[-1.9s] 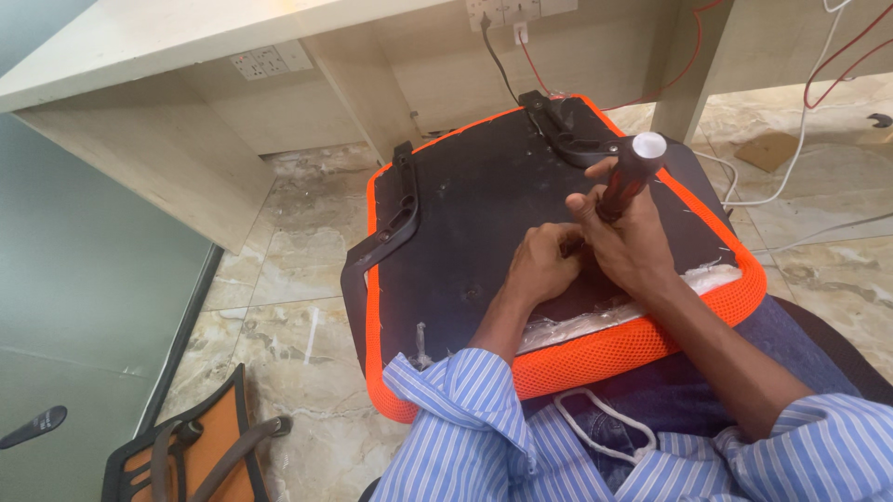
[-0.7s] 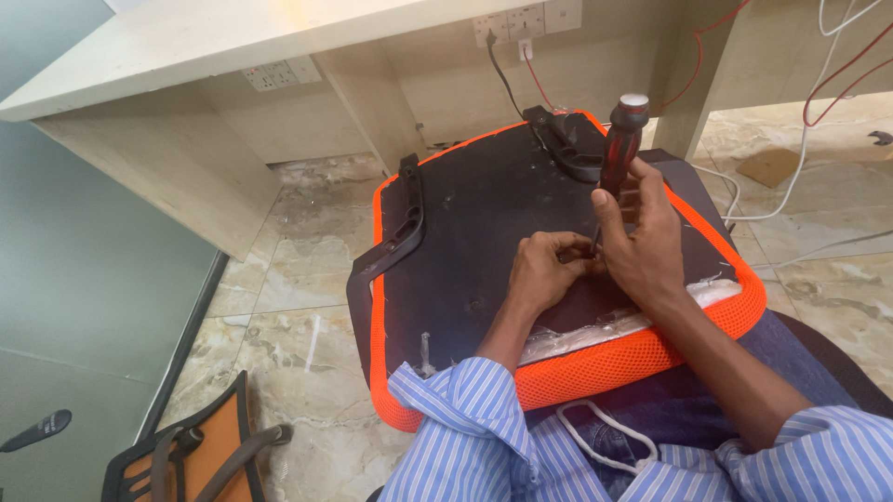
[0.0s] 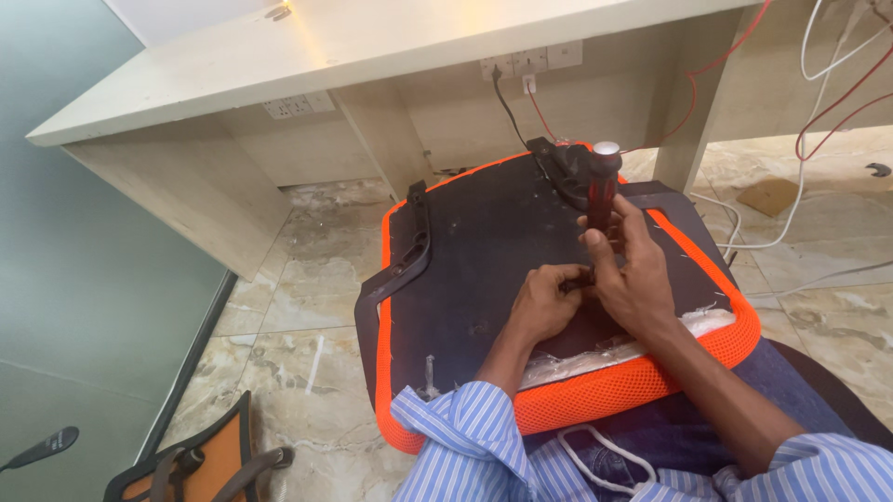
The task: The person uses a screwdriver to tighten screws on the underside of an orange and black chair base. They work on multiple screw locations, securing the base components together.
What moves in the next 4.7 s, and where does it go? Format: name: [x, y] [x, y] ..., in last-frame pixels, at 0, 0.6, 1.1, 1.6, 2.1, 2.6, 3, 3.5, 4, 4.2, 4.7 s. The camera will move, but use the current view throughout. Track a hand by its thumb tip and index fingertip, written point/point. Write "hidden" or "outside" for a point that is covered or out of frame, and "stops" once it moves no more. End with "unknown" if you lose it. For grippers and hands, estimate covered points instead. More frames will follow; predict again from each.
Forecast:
red-handled screwdriver: [600, 209] [604, 221] [605, 217] [600, 210] [607, 203] [611, 213] [603, 213] [585, 226] [607, 219] [609, 217] [565, 228]
left hand: [592, 291]/[595, 275] [590, 291]/[588, 274] [590, 290]/[593, 275] [596, 290]/[588, 273] [587, 289]/[597, 272] [594, 289]/[587, 272] [589, 292]/[592, 272] [589, 285]/[585, 269] [587, 288]/[592, 276] [584, 283]/[594, 275] [571, 285]/[580, 277]
right hand: [589, 235]/[604, 193] [578, 236]/[590, 205] [578, 233]/[590, 210] [579, 231]/[601, 197] [597, 230]/[615, 195] [580, 233]/[600, 204] [576, 233]/[591, 207] [559, 241]/[574, 211] [583, 241]/[590, 229] [582, 244]/[595, 217] [579, 252]/[572, 216]

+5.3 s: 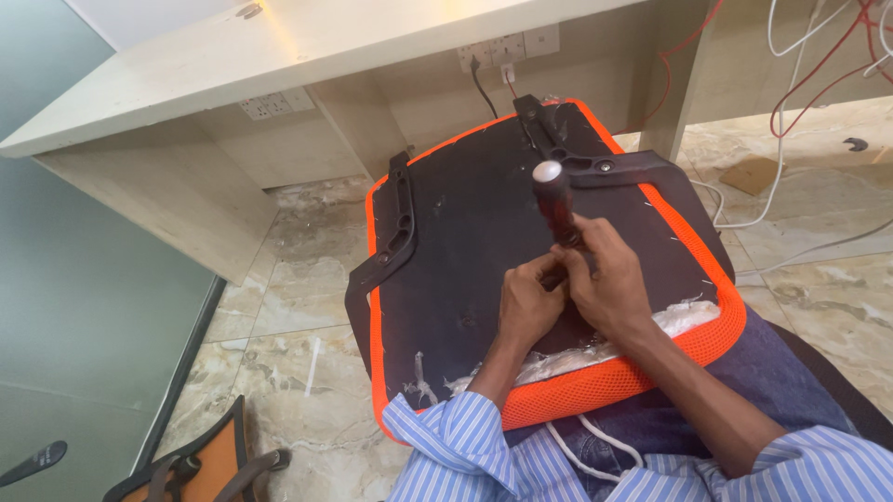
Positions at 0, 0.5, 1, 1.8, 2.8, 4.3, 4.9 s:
red-handled screwdriver: [561, 223] [568, 207] [571, 212] [586, 222] [618, 223] [588, 226] [589, 212]
right hand: [562, 251]/[562, 214] [561, 246]/[576, 201] [572, 243]/[579, 201] [567, 248]/[572, 221] [579, 235]/[613, 203] [570, 244]/[589, 204] [584, 235]/[588, 203]

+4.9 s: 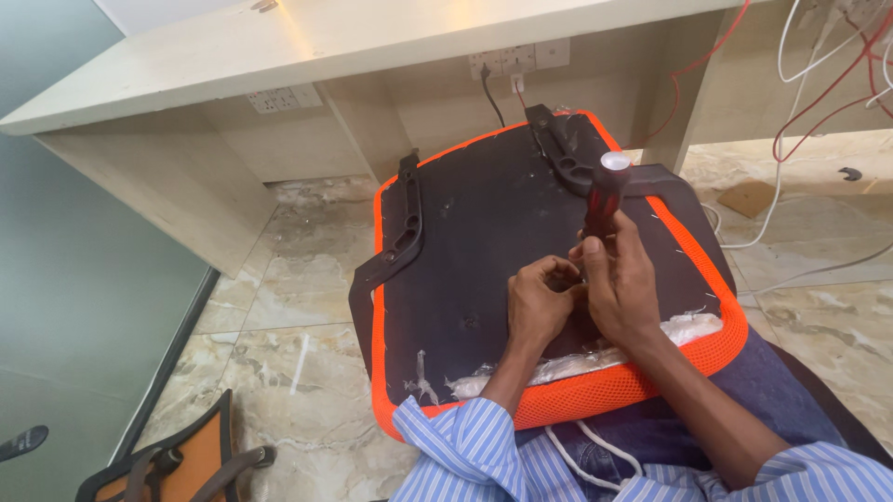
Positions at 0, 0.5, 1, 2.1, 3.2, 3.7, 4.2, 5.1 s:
red-handled screwdriver: [599, 219] [599, 218] [609, 218] [616, 225] [609, 216] [612, 231] [619, 226] [629, 266]
left hand: [584, 287]/[577, 276] [579, 285]/[587, 273] [586, 280]/[590, 262] [581, 276]/[583, 267] [583, 285]/[592, 266] [586, 287]/[578, 272] [576, 285]/[585, 272] [583, 275]/[567, 284]

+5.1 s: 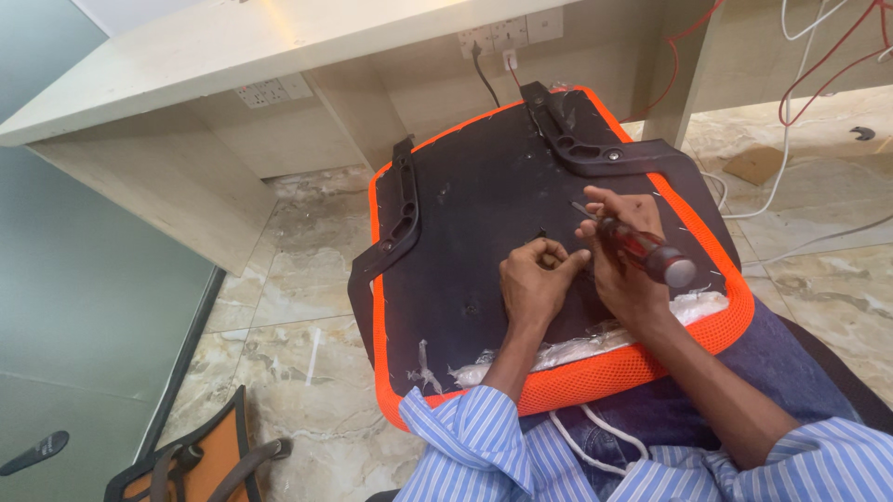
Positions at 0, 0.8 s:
red-handled screwdriver: [631, 245] [652, 205]
left hand: [585, 257]/[569, 267] [527, 250]/[511, 263]
right hand: [584, 227]/[589, 198] [597, 213]/[611, 199]

